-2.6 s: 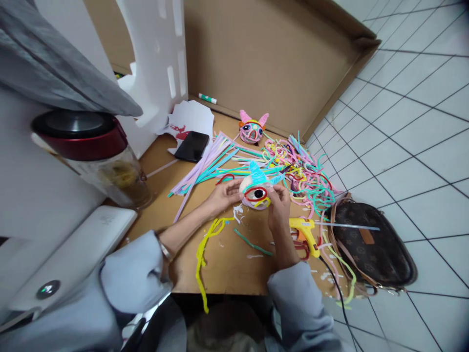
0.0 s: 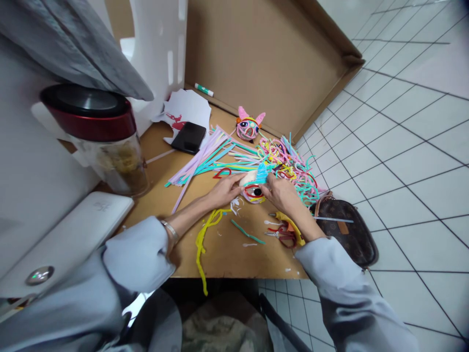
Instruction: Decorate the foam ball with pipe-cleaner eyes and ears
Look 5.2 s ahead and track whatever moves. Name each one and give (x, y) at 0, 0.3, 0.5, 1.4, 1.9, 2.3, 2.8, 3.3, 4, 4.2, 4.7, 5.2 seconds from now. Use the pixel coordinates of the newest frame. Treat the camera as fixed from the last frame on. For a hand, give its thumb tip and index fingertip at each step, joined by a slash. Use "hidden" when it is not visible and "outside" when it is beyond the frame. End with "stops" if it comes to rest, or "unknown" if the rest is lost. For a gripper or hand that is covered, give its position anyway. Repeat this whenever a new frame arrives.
right hand: (262, 186)/(268, 183) (262, 186)/(268, 183) (261, 185)/(268, 182) (261, 187)/(269, 185) (260, 186)/(267, 184) (257, 188)/(265, 183) (250, 191)/(265, 181) (251, 190)/(265, 180) (249, 188)/(265, 178) (248, 188)/(266, 178) (250, 188)/(266, 178) (252, 187)/(265, 173)

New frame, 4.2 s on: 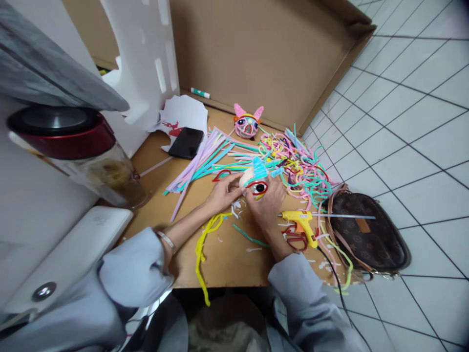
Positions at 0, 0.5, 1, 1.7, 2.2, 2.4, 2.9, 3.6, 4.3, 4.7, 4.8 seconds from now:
left hand: (249, 190)/(246, 175) (245, 187)/(246, 176) (247, 184)/(243, 175) (242, 179)/(242, 179) (246, 181)/(244, 180) (247, 182)/(244, 180) (247, 183)/(243, 181) (249, 184)/(243, 180) (243, 180)/(240, 175) (244, 178)/(236, 174) (243, 179)/(236, 174)
right hand: (249, 188)/(268, 176) (251, 188)/(268, 176) (252, 187)/(266, 171) (259, 186)/(263, 169) (265, 180)/(263, 170) stops

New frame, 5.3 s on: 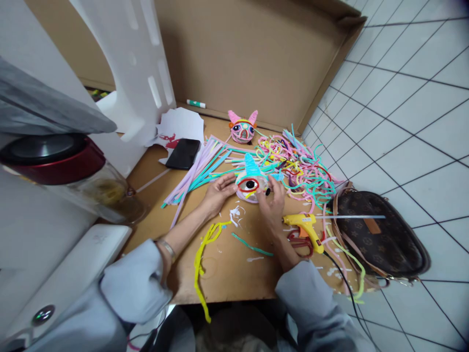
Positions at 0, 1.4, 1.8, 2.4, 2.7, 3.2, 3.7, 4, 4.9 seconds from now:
left hand: (239, 188)/(235, 177) (243, 196)/(240, 184) (244, 195)/(240, 184) (243, 197)/(240, 185) (242, 197)/(240, 185) (236, 193)/(232, 185) (238, 194)/(235, 185) stops

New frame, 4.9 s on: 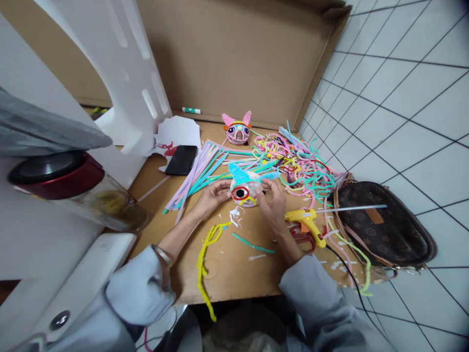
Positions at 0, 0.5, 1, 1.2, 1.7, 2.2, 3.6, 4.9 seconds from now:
short teal pipe cleaner: (253, 245) (253, 245) (253, 245) (253, 245) (253, 245) (241, 239) (255, 217) (239, 191)
left hand: (235, 194)/(234, 186) (231, 191)/(231, 182) (231, 194)/(232, 181) (222, 184)/(223, 180) (208, 181)/(207, 191) (200, 173)/(205, 171) (238, 206)/(242, 205) (233, 194)/(227, 203)
right hand: (258, 189)/(260, 182) (262, 188)/(262, 182) (263, 187)/(262, 181) (267, 186)/(268, 179) (271, 196)/(269, 209) (250, 235)/(241, 231) (251, 227)/(257, 222) (242, 196)/(241, 184)

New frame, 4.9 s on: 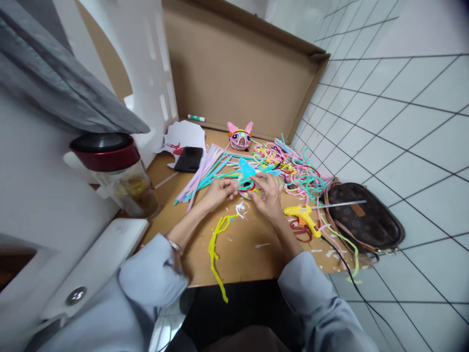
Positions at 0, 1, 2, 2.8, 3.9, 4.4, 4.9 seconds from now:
left hand: (243, 185)/(235, 195) (243, 185)/(238, 193) (239, 185)/(242, 183) (238, 187)/(240, 188) (240, 186)/(240, 189) stops
right hand: (249, 189)/(248, 179) (253, 184)/(246, 180) (252, 186)/(248, 182) (252, 186)/(249, 183) (252, 185)/(249, 183) (254, 186)/(251, 180) (258, 184)/(253, 183)

